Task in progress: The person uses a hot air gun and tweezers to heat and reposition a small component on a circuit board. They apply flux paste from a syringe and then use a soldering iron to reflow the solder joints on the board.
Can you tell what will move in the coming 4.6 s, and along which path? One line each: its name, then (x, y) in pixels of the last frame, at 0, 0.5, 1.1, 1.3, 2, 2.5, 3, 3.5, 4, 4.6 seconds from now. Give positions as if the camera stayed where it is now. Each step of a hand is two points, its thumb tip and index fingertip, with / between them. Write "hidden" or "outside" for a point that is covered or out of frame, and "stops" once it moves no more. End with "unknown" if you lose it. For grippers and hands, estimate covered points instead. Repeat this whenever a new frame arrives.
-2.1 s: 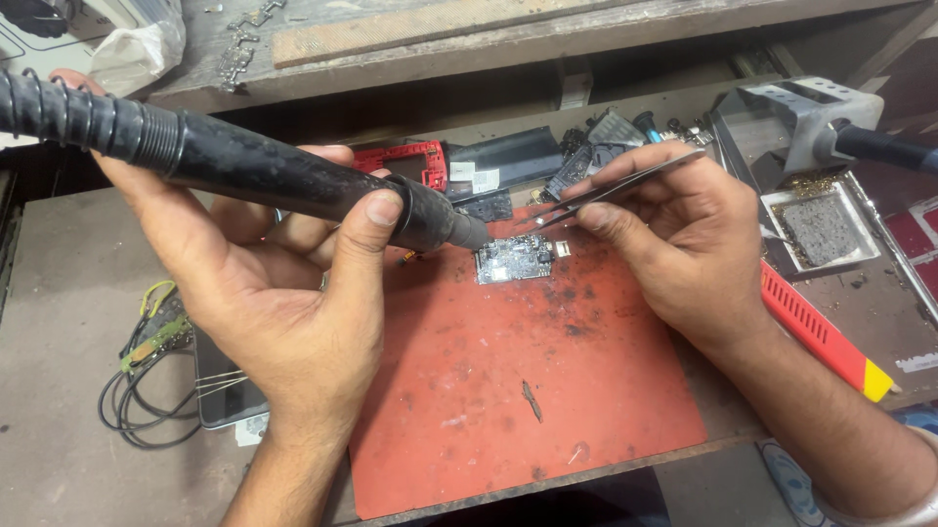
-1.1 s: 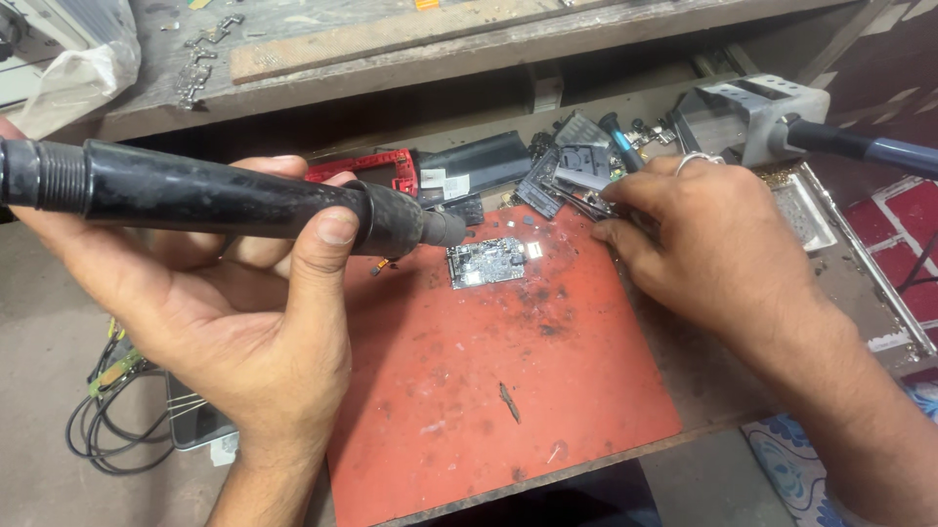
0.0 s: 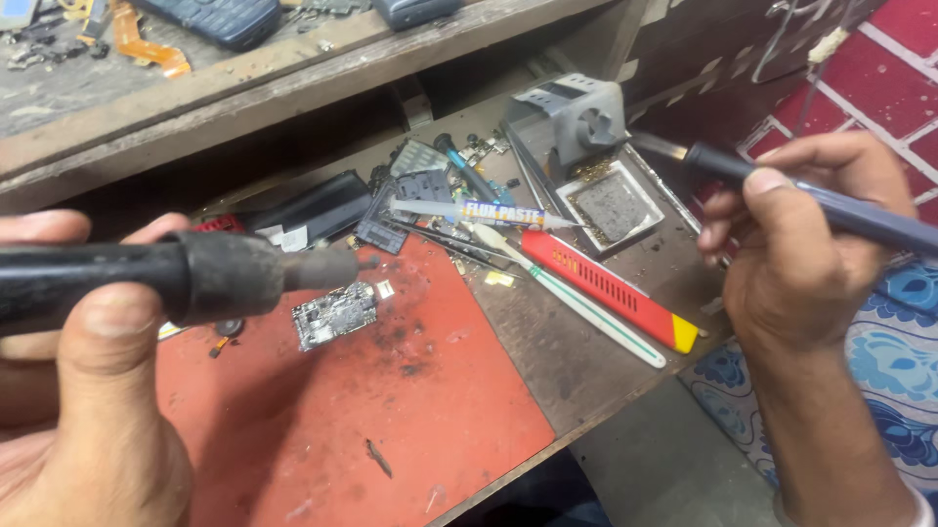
black hot air gun: (103, 284) (405, 144) (426, 121) (465, 110) (508, 114) (505, 122) stops
blue-gray soldering iron: (821, 205) (800, 192) (795, 206) (805, 210) (825, 215) (821, 214) (838, 216) stops
left hand: (137, 282)/(75, 251) (505, 142)/(378, 101) (532, 150)/(420, 105) (558, 135)/(450, 85) (593, 126)/(493, 73) (592, 129)/(491, 74) (588, 134)/(490, 81) (591, 133)/(488, 81) (585, 139)/(486, 84) (593, 138)/(494, 82)
right hand: (771, 173)/(765, 167) (706, 186)/(684, 175) (694, 181)/(692, 156) (702, 176)/(705, 160) (731, 178)/(732, 160) (730, 192)/(730, 173) (733, 180)/(729, 168) (738, 183)/(731, 174) (742, 172)/(739, 169) (743, 170)/(736, 165)

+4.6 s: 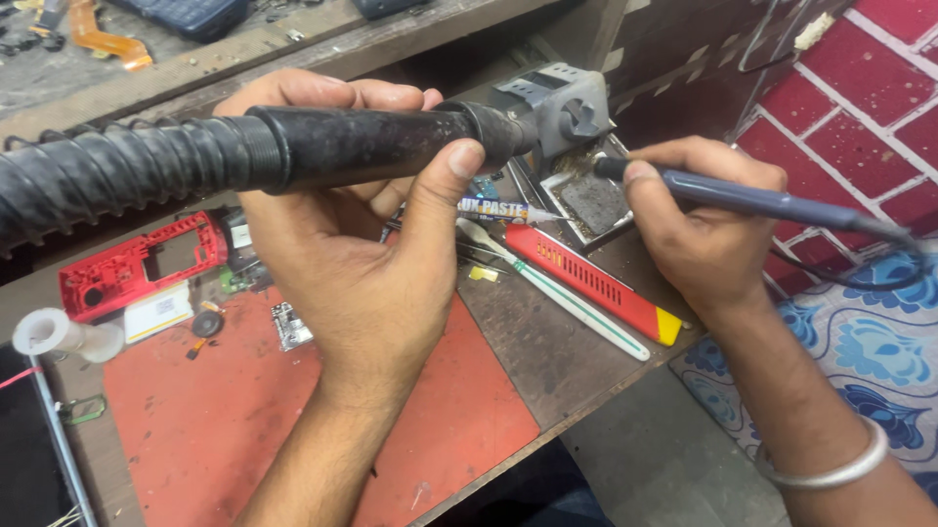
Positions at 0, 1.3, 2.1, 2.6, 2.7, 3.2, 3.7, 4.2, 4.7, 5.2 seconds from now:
black hot air gun: (363, 146) outside outside outside outside outside outside outside stops
blue-gray soldering iron: (718, 195) (719, 181) (489, 268) (445, 274) (442, 275) (418, 301) (408, 306) stops
left hand: (460, 148)/(338, 104) (187, 202)/outside (67, 304)/outside (45, 326)/outside (44, 332)/outside (28, 366)/outside (23, 377)/outside (22, 375)/outside (25, 374)/outside (22, 377)/outside
right hand: (635, 159)/(630, 155) (695, 156)/(628, 170) (399, 287)/(394, 264) (363, 292)/(358, 273) (359, 301)/(356, 281) (339, 329)/(339, 305) (331, 339)/(331, 315) stops

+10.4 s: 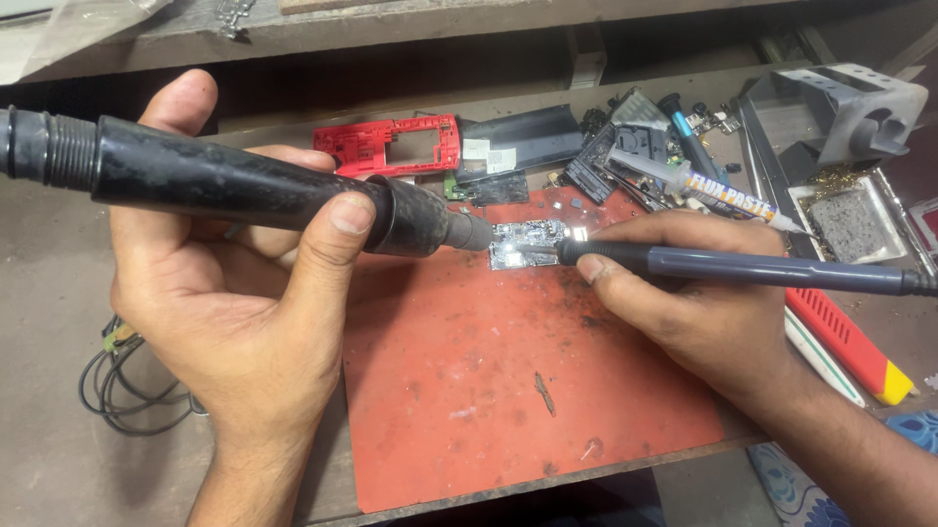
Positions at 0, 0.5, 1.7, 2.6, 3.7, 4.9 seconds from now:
blue-gray soldering iron: (706, 265) (709, 265) (701, 267) (708, 266) (722, 230) (695, 246)
right hand: (595, 268)/(595, 246) (596, 263)/(595, 240) (589, 271)/(590, 244) (597, 266)/(597, 244) (602, 231)/(601, 213) (583, 247)/(588, 226)

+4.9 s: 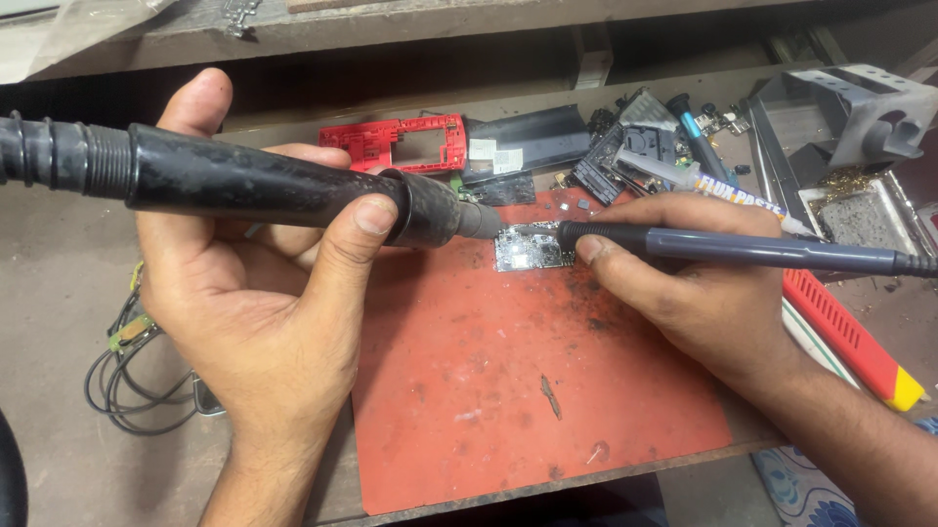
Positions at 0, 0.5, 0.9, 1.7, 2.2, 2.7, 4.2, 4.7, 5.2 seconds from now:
left hand: (382, 197)/(216, 99) (380, 197)/(215, 98) (380, 196)/(213, 101) (378, 197)/(212, 102) (373, 203)/(203, 100) (376, 199)/(205, 100) (372, 200)/(192, 91) (370, 209)/(197, 107) (370, 199)/(196, 105)

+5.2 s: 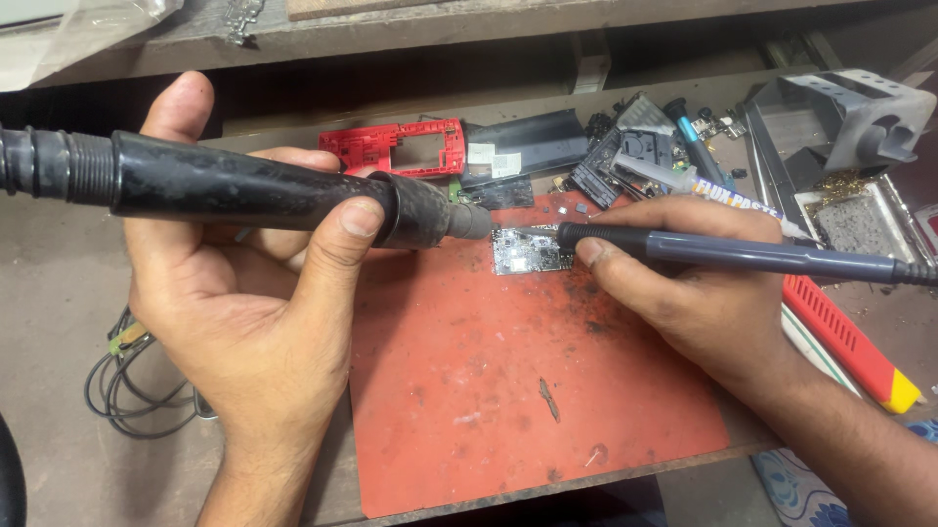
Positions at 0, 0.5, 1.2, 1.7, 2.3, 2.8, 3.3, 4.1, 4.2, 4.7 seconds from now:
black hot air gun: (278, 192) (286, 192) (315, 201) stops
blue-gray soldering iron: (706, 250) (727, 248) (746, 256) (748, 267) (741, 267) stops
left hand: (369, 201)/(194, 107) (377, 202)/(204, 100) (402, 217)/(233, 92) (402, 217)/(237, 92) (408, 217)/(247, 92) (406, 217)/(245, 92) (405, 218)/(240, 94) stops
right hand: (594, 248)/(596, 224) (607, 242)/(610, 225) (630, 248)/(621, 220) (630, 264)/(624, 249) stops

